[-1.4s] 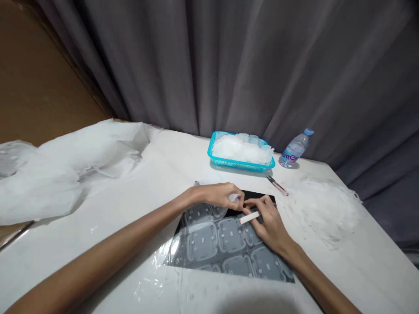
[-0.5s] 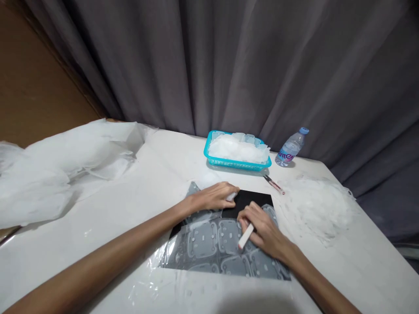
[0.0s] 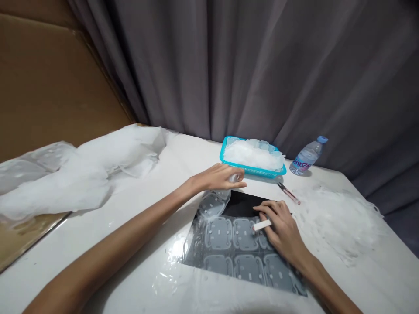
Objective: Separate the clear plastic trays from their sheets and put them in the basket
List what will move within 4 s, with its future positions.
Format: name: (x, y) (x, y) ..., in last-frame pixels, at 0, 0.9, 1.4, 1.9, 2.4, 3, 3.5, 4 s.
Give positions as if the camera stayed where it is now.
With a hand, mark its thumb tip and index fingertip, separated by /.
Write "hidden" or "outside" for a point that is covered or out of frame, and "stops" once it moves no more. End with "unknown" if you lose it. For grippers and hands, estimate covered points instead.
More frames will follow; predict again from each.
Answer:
white craft knife: (263, 225) (222, 242) (227, 248) (214, 246) (229, 243) (224, 276) (215, 267) (224, 250)
clear plastic sheet of trays: (239, 246) (240, 259) (240, 259) (240, 260) (251, 262) (256, 259) (246, 253) (243, 258)
clear plastic offcut: (219, 196) (212, 218) (201, 188) (200, 214) (198, 218) (198, 210) (179, 182) (155, 186)
left hand: (247, 186)/(240, 184) (216, 229)/(217, 226) (204, 192)/(203, 191) (210, 216)/(210, 221) (212, 228)/(212, 233) (208, 200)/(209, 203) (199, 154)/(193, 156) (195, 171)/(190, 177)
right hand: (262, 216)/(253, 209) (221, 227)/(218, 232) (217, 231)/(224, 244) (202, 234)/(200, 228) (221, 221)/(219, 234) (218, 241)/(213, 251) (205, 247)/(202, 227) (217, 239)/(219, 239)

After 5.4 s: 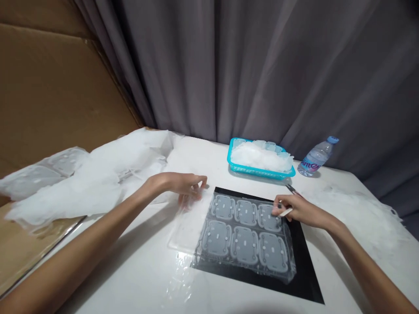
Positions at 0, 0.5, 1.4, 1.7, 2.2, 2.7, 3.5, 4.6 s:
white craft knife: (285, 213) (317, 233) (306, 232) (305, 235) (304, 244) (300, 255) (324, 202) (301, 217)
clear plastic sheet of trays: (236, 234) (239, 229) (240, 225) (240, 225) (240, 225) (240, 225) (243, 229) (246, 234)
small clear plastic tray: (269, 217) (269, 217) (269, 217) (269, 217) (269, 217) (269, 217) (270, 197) (262, 225)
left hand: (203, 199)/(201, 191) (272, 245)/(274, 233) (273, 236)/(270, 218) (274, 235)/(270, 218) (273, 236)/(271, 219) (274, 237)/(271, 215) (273, 218)/(267, 196) (272, 217)/(269, 224)
right hand: (272, 210)/(277, 213) (308, 215)/(285, 228) (281, 227)/(280, 230) (281, 229)/(278, 231) (281, 233)/(276, 231) (278, 235)/(271, 230) (291, 196)/(283, 197) (280, 213)/(272, 209)

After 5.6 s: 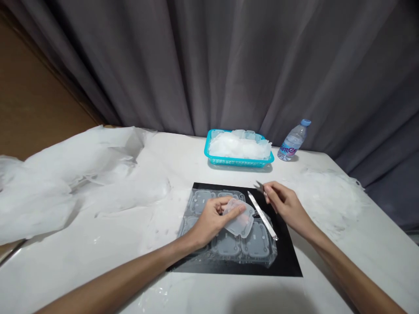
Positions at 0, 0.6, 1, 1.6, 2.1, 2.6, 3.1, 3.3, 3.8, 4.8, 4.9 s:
pink thread snips: (264, 189) (260, 205) (258, 206) (258, 205) (257, 205) (256, 205) stops
right hand: (266, 187)/(264, 197) (263, 207)/(250, 203) (261, 211)/(247, 201) (259, 211)/(247, 202) (260, 209)/(248, 201) (259, 210)/(246, 202) stops

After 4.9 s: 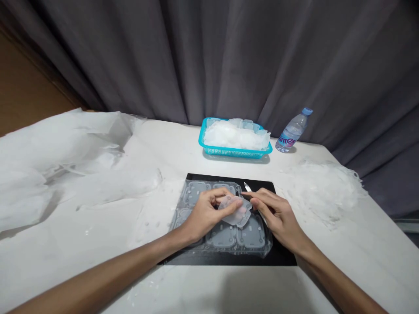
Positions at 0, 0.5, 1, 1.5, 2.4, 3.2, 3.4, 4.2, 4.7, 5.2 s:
white craft knife: (257, 203) (257, 203) (257, 203) (257, 203) (257, 203) (268, 193) (270, 205) (255, 217) (251, 219) (254, 228)
pink thread snips: (251, 195) (256, 190) (264, 183) (271, 170) (264, 176) stops
small clear plastic tray: (235, 211) (235, 210) (238, 216) (240, 214) (240, 167) hidden hidden hidden hidden hidden
left hand: (243, 202)/(238, 206) (244, 202)/(238, 205) (247, 206)/(242, 213) (248, 206)/(244, 209) (246, 154)/(238, 156) (224, 218)/(230, 193) (226, 217)/(229, 190) (227, 222)/(225, 194) stops
right hand: (252, 200)/(241, 192) (260, 193)/(250, 201) (255, 183)/(254, 191) (269, 170)/(267, 169) (255, 182)/(255, 178) (273, 187)/(261, 180) (261, 192)/(263, 193) (230, 213)/(230, 215) (228, 215)/(225, 216) (229, 217)/(223, 218)

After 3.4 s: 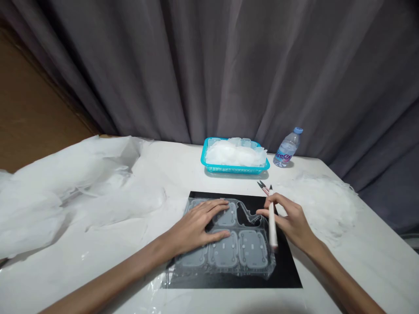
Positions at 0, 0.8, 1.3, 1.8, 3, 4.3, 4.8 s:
white craft knife: (272, 222) (257, 234) (253, 236) (256, 246) (274, 216) (259, 237) (275, 227)
clear plastic sheet of trays: (219, 237) (217, 239) (218, 239) (218, 242) (204, 249) (204, 254) (214, 251)
small clear plastic tray: (225, 214) (225, 214) (225, 214) (225, 214) (213, 225) (219, 226) (236, 222)
left hand: (230, 235)/(232, 206) (231, 239)/(228, 211) (231, 240)/(228, 211) (231, 240)/(231, 212) (215, 218)/(222, 209) (218, 226)/(220, 210) (230, 264)/(227, 213)
right hand: (262, 208)/(265, 209) (233, 230)/(233, 232) (231, 232)/(228, 234) (233, 234)/(227, 235) (244, 204)/(234, 201) (231, 223)/(234, 233) (245, 217)/(247, 226)

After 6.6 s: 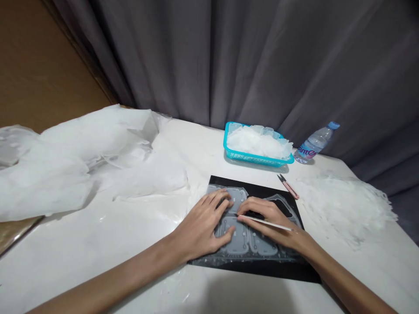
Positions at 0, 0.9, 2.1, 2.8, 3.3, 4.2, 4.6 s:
white craft knife: (265, 223) (267, 229) (272, 227) (253, 214) (250, 195) (259, 210) (261, 209)
small clear plastic tray: (236, 200) (236, 200) (221, 210) (219, 213) (222, 226) (225, 210) (226, 210)
left hand: (233, 227)/(234, 206) (233, 229)/(233, 205) (225, 194)/(226, 207) (227, 202)/(226, 207) (231, 216)/(234, 226) (221, 193)/(236, 204) (218, 188)/(237, 203)
right hand: (242, 218)/(238, 221) (242, 222)/(240, 221) (234, 233)/(219, 220) (228, 199)/(229, 205) (244, 180)/(243, 181) (236, 197)/(236, 202) (238, 196)/(237, 201)

